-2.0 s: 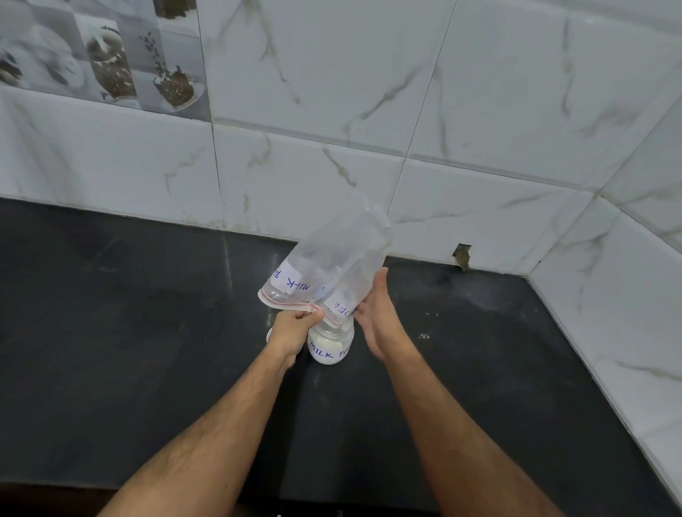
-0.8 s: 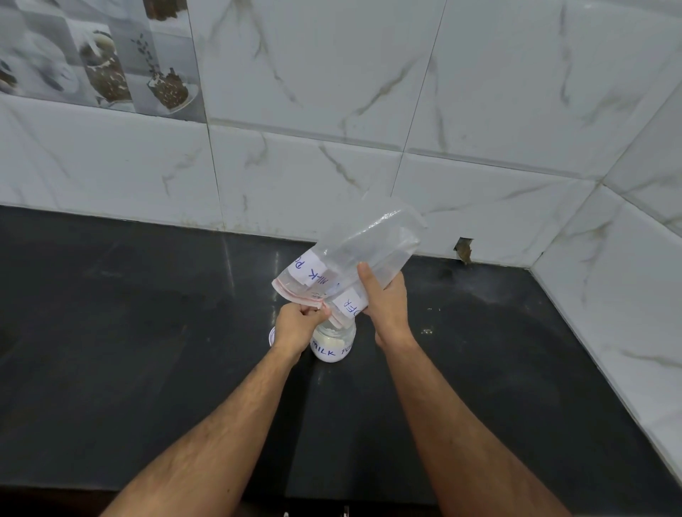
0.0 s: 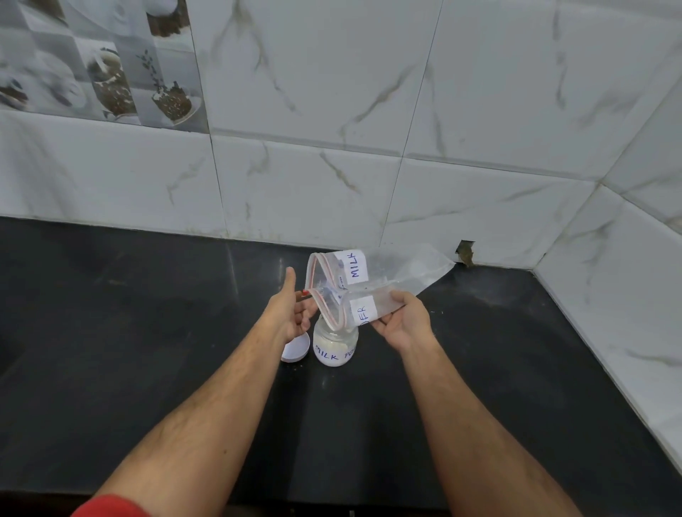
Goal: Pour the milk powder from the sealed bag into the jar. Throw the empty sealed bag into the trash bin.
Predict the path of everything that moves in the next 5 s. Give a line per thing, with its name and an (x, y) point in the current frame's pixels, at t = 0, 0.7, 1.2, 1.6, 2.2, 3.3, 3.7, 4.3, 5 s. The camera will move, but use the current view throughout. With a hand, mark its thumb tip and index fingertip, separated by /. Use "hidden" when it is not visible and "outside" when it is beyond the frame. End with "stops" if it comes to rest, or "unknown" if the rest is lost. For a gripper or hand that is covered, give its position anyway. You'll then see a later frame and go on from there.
clear zip bag labeled milk powder: (373, 282) (388, 259) (385, 255) (400, 253) (434, 238) (413, 251) (413, 264) (417, 292) (456, 345)
left hand: (291, 266)/(313, 295) (342, 249)/(344, 247) (350, 216)/(344, 218) (355, 196)/(351, 200) (374, 225)/(378, 243) (375, 240)/(372, 233) (368, 247)/(367, 234) (363, 255)/(369, 244) (411, 333)/(413, 330)
right hand: (385, 297)/(381, 292) (429, 281)/(434, 273) (445, 246)/(444, 248) (475, 207)/(472, 213) (516, 186)/(490, 202) (474, 239)/(469, 237) (475, 257)/(475, 256) (476, 280)/(471, 271) (545, 325)/(494, 340)

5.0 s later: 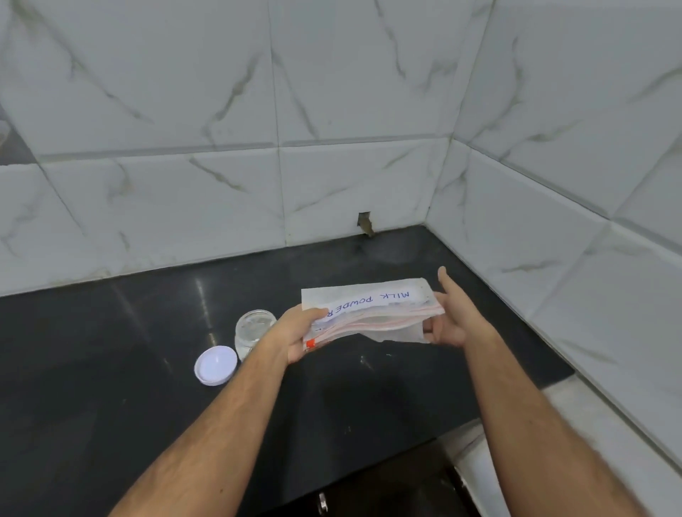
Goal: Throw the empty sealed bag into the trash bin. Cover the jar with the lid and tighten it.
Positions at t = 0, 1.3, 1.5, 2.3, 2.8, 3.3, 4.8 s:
clear zip bag labeled milk powder: (371, 311) outside outside outside outside outside hidden
left hand: (329, 315)/(332, 311) outside/(519, 511) outside outside outside outside (273, 284)/(256, 254)
right hand: (433, 271)/(400, 296) outside outside outside outside outside (317, 284)/(321, 253)

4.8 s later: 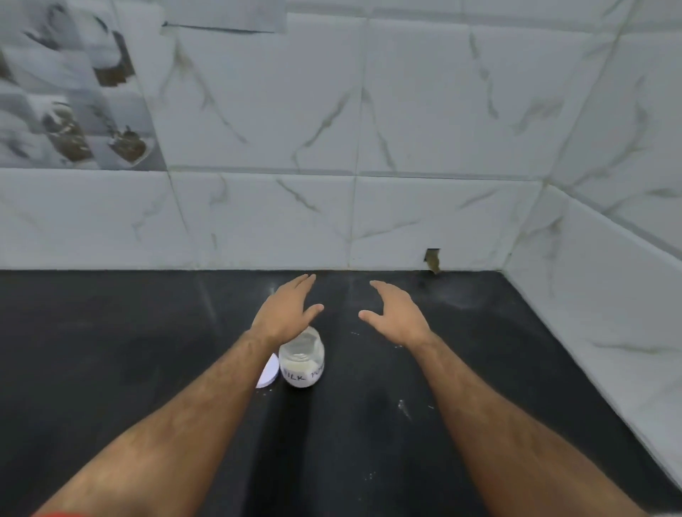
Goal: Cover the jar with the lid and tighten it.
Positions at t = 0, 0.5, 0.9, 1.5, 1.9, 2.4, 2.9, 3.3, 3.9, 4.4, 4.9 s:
glass jar labeled milk powder: (302, 359) (302, 359) (300, 353) (338, 355) (360, 356) (356, 360) (361, 358) (363, 359) (361, 354) (357, 357) (351, 349)
pale lavender jar lid: (267, 370) (267, 370) (267, 370) (266, 365) (290, 340) (340, 310) (363, 319) (363, 320) (357, 320) (353, 319) (349, 316)
left hand: (320, 303)/(311, 271) (266, 345)/(257, 321) (256, 360)/(248, 335) (279, 382)/(267, 340) (301, 324)/(290, 331) (341, 299)/(338, 307) (363, 315)/(358, 306) (377, 310)/(380, 318) (367, 313)/(364, 339) (359, 305)/(373, 311) (361, 299)/(366, 304)
right hand: (362, 312)/(374, 281) (320, 376)/(327, 328) (284, 383)/(316, 331) (324, 372)/(348, 338) (346, 374)/(370, 345) (348, 377)/(363, 341) (350, 371)/(368, 337) (349, 368)/(368, 336) (340, 366)/(372, 335) (340, 364)/(351, 348) (333, 358)/(356, 329)

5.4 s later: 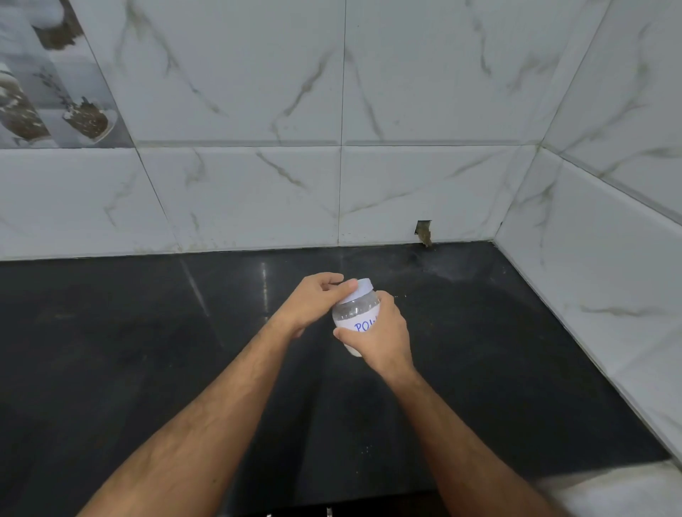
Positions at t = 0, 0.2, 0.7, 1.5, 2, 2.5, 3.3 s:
glass jar labeled milk powder: (358, 320) (355, 318) (352, 322) (350, 322) (352, 342) (361, 310) (361, 306)
pale lavender jar lid: (356, 289) (350, 283) (351, 285) (351, 288) (353, 312) (360, 288) (361, 286)
left hand: (360, 284)/(343, 290) (368, 274)/(352, 288) (366, 283)/(355, 277) (334, 274)/(348, 292) (336, 325)/(338, 316) (349, 301)/(347, 289) (351, 304)/(346, 288)
right hand: (332, 332)/(365, 301) (325, 331)/(356, 299) (327, 330)/(358, 296) (331, 334)/(357, 301) (353, 360)/(362, 324) (369, 327)/(369, 293) (378, 318)/(375, 285)

